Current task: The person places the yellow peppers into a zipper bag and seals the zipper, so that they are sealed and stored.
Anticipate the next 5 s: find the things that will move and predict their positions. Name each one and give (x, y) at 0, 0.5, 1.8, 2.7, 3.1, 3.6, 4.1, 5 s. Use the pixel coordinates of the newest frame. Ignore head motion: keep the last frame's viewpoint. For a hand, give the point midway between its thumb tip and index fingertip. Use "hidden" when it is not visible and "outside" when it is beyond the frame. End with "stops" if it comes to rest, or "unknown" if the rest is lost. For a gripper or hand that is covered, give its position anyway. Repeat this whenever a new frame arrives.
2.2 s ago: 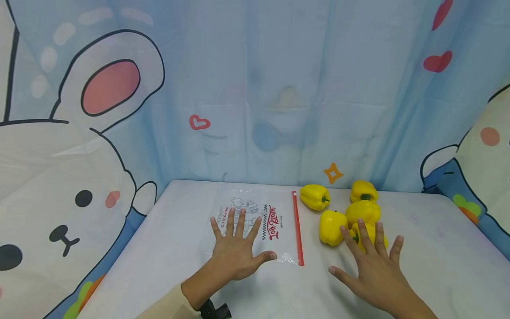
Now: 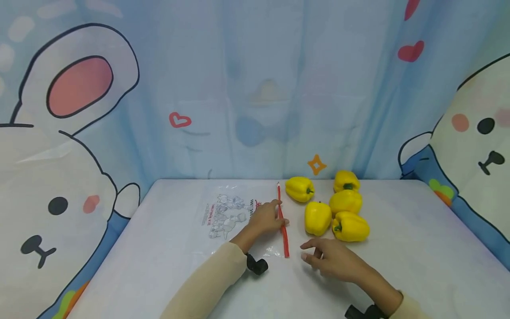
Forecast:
left hand: (298, 210) (296, 212) (294, 208) (274, 205) (263, 211) (262, 217) stops
right hand: (313, 251) (300, 236) (295, 226) (296, 225) (295, 225) (295, 225) (294, 229) (349, 217)

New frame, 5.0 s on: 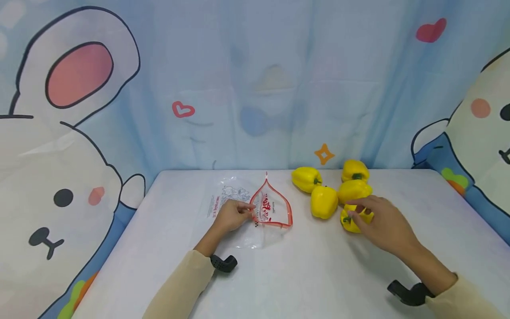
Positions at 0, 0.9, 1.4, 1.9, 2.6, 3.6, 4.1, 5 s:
yellow bell pepper: (357, 218) (360, 217) (360, 218) (358, 218) (357, 214) (298, 203) (278, 204) (276, 206)
right hand: (358, 210) (367, 209) (369, 210) (365, 210) (365, 205) (309, 196) (291, 194) (289, 197)

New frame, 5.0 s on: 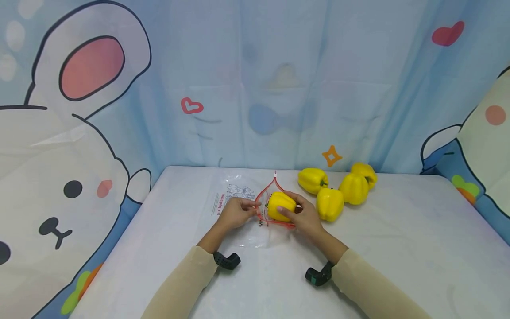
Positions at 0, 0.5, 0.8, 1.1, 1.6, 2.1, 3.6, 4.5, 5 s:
yellow bell pepper: (281, 206) (280, 207) (279, 207) (278, 205) (277, 204) (277, 203) (274, 199) (270, 197) (269, 196)

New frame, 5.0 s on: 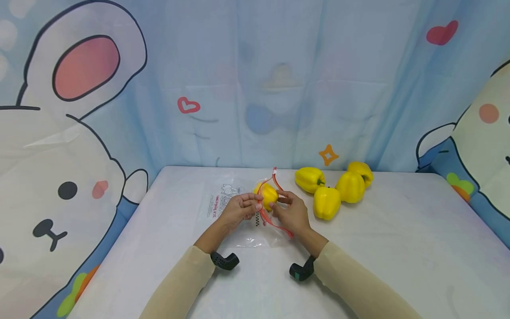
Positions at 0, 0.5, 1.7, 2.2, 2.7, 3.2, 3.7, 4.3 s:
right hand: (287, 196) (286, 194) (295, 199) (331, 193) stops

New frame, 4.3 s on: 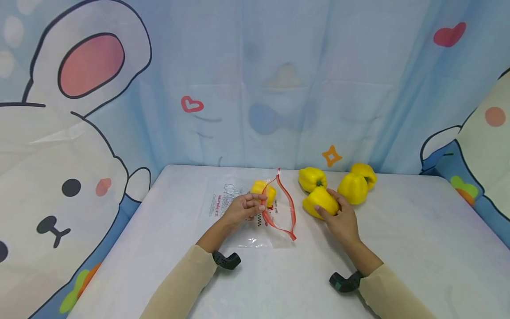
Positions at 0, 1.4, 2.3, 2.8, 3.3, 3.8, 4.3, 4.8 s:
yellow bell pepper: (320, 203) (322, 199) (314, 199) (292, 201) (287, 206) (285, 208) (282, 210) (281, 210)
right hand: (335, 195) (341, 192) (332, 193) (315, 195) (309, 199) (304, 202) (297, 205) (300, 206)

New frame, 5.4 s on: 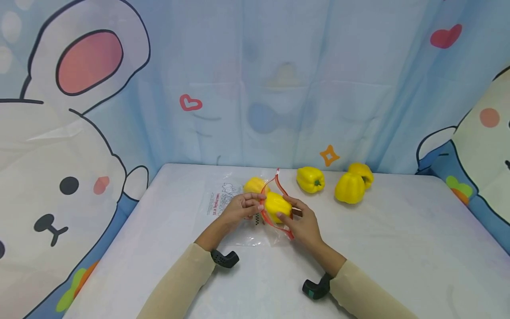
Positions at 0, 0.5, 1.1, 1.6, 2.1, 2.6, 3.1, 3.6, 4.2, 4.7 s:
yellow bell pepper: (277, 207) (276, 207) (273, 205) (272, 204) (270, 204) (270, 202) (268, 202) (267, 201) stops
right hand: (294, 204) (297, 204) (295, 200) (295, 202) (291, 201) (290, 200) (287, 199) stops

